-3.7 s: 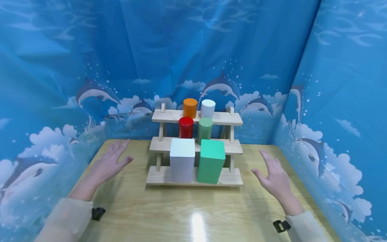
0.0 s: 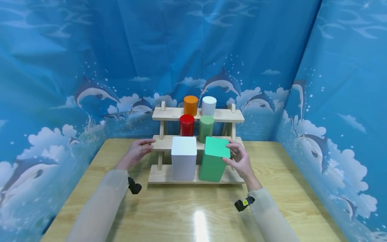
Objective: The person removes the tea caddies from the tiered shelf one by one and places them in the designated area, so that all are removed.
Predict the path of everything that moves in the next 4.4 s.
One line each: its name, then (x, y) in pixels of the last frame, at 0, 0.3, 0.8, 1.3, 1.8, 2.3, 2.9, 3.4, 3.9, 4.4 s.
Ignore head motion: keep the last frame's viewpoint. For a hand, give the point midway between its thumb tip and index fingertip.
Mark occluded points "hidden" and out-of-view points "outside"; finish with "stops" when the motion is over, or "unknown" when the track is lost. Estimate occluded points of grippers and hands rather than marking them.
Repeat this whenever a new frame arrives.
green square tea caddy: (215, 158) (215, 159) (216, 163) (216, 167) (212, 173) (201, 183) (183, 185) (172, 184) (164, 185) (160, 188)
right hand: (225, 152) (227, 154) (226, 159) (228, 164) (224, 172) (212, 181) (192, 184) (179, 184) (171, 185) (166, 188)

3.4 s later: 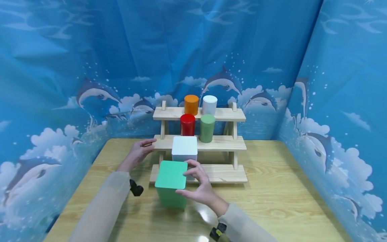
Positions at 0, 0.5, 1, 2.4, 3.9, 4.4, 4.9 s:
green square tea caddy: (172, 184) (164, 185) (160, 188) stops
right hand: (179, 183) (171, 184) (166, 188) (175, 183) (201, 163) (197, 156) (192, 150)

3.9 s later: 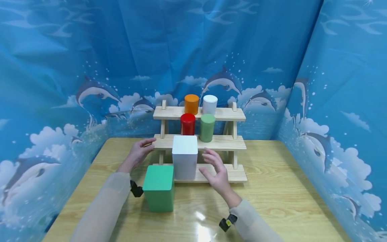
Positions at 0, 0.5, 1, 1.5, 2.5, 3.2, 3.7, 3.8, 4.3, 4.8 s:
white square tea caddy: (184, 157) (184, 157) (184, 157) (184, 156) (184, 156) (186, 158) (189, 161) (190, 162) (193, 170) (193, 178)
right hand: (202, 162) (197, 155) (193, 150) (189, 149) (186, 152) (190, 154) (192, 157) (193, 158) (196, 167) (197, 179)

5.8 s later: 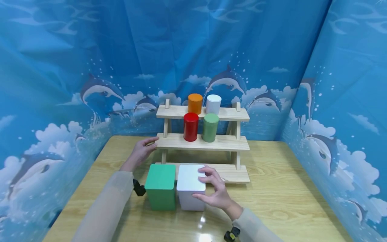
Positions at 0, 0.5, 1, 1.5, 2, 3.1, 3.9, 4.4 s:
right hand: (195, 188) (196, 188) (198, 186) (210, 178) (215, 163) (215, 135) (209, 124) (208, 126)

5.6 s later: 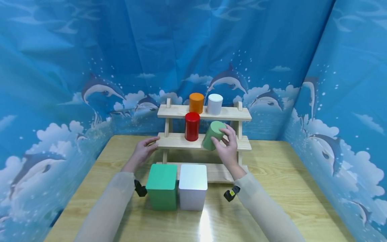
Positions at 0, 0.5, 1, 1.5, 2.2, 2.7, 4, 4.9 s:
light green cylindrical tea caddy: (214, 135) (216, 143) (218, 153) (222, 163) (224, 179) (222, 189) (218, 193) (218, 193)
right hand: (216, 134) (221, 142) (225, 152) (231, 160) (233, 176) (229, 186) (226, 192) (228, 174)

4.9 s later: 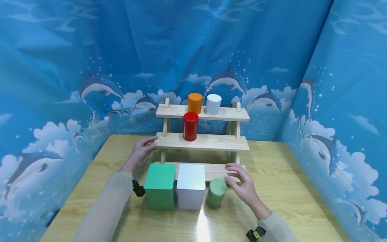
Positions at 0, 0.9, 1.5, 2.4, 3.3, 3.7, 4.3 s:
red cylindrical tea caddy: (190, 126) (190, 126) (190, 126) (190, 126) (192, 127) (194, 128) (198, 131)
right hand: (226, 174) (217, 145) (209, 131) (196, 123) (192, 122) (195, 123) (201, 124)

